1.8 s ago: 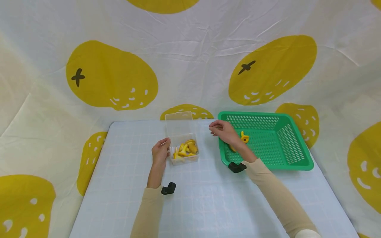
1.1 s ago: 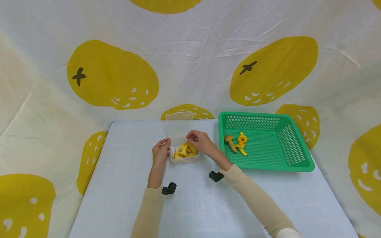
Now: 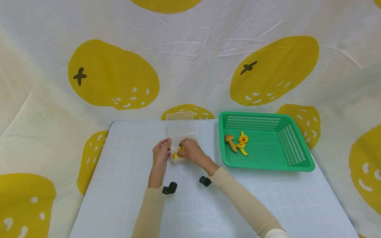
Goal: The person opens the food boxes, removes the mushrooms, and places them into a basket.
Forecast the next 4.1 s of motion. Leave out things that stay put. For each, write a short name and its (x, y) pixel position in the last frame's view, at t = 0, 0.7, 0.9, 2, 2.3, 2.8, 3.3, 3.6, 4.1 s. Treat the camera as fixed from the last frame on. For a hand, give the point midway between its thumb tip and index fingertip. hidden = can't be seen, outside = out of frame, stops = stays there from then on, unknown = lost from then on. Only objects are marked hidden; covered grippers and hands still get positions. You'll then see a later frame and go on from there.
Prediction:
yellow toy mushroom with dark-centred cap: (182, 151) (181, 153) (181, 152) (207, 135) (217, 130) (237, 129) (247, 138) (250, 139) (254, 151)
right hand: (177, 150) (180, 151) (181, 151) (209, 133) (221, 129) (240, 128) (251, 135) (254, 138) (255, 150)

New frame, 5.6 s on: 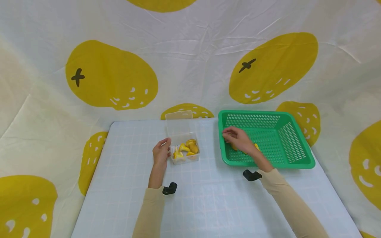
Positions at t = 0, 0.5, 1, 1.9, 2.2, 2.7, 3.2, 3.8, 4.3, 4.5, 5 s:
yellow toy mushroom with curved stem: (185, 148) (185, 148) (185, 148) (185, 148) (182, 147) (180, 148) (184, 151) (186, 148) (194, 143) (200, 140) (219, 132)
right hand: (223, 135) (213, 132) (199, 136) (179, 151) (179, 148) (179, 149) (181, 149) (185, 145) (196, 139) (202, 136) (222, 128)

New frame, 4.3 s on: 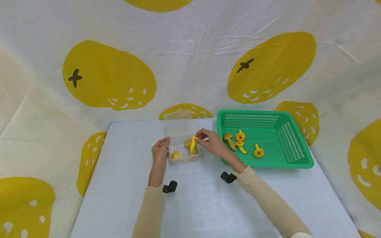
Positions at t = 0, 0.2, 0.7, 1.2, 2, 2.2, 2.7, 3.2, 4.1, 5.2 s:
yellow toy mushroom with curved stem: (193, 143) (198, 140) (217, 132) (234, 129) (251, 144) (251, 147) (249, 151) stops
right hand: (194, 140) (201, 137) (220, 128) (239, 127) (255, 141) (255, 144) (251, 147) (241, 138) (213, 132) (180, 145)

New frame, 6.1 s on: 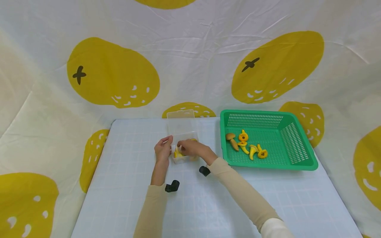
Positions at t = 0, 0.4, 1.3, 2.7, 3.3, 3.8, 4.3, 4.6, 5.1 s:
cream white toy mushroom: (180, 153) (180, 155) (185, 147) (216, 135) (237, 132) (254, 137) (262, 144) (265, 146) (265, 146)
right hand: (178, 152) (175, 152) (182, 144) (217, 130) (241, 127) (258, 131) (263, 138) (264, 139) (264, 145)

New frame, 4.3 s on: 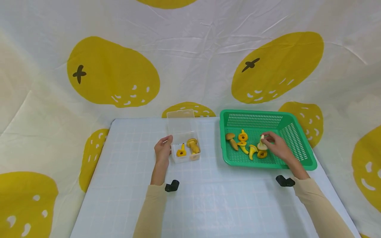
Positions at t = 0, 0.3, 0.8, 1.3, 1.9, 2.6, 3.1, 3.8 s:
cream white toy mushroom: (262, 143) (264, 145) (264, 146) (267, 147) (270, 148) stops
right hand: (262, 138) (263, 139) (264, 145) (259, 138) (243, 133) (223, 131) (206, 131) (185, 140)

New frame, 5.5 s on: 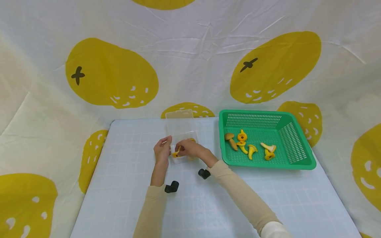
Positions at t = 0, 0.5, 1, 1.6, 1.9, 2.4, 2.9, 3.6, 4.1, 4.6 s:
yellow toy mushroom with dark-centred cap: (176, 153) (181, 151) (188, 145) (203, 135) (213, 133) (231, 131) (240, 138) (240, 141) (237, 141) hidden
right hand: (176, 154) (180, 149) (188, 142) (205, 134) (215, 132) (236, 129) (244, 137) (243, 139) (235, 136) (221, 133)

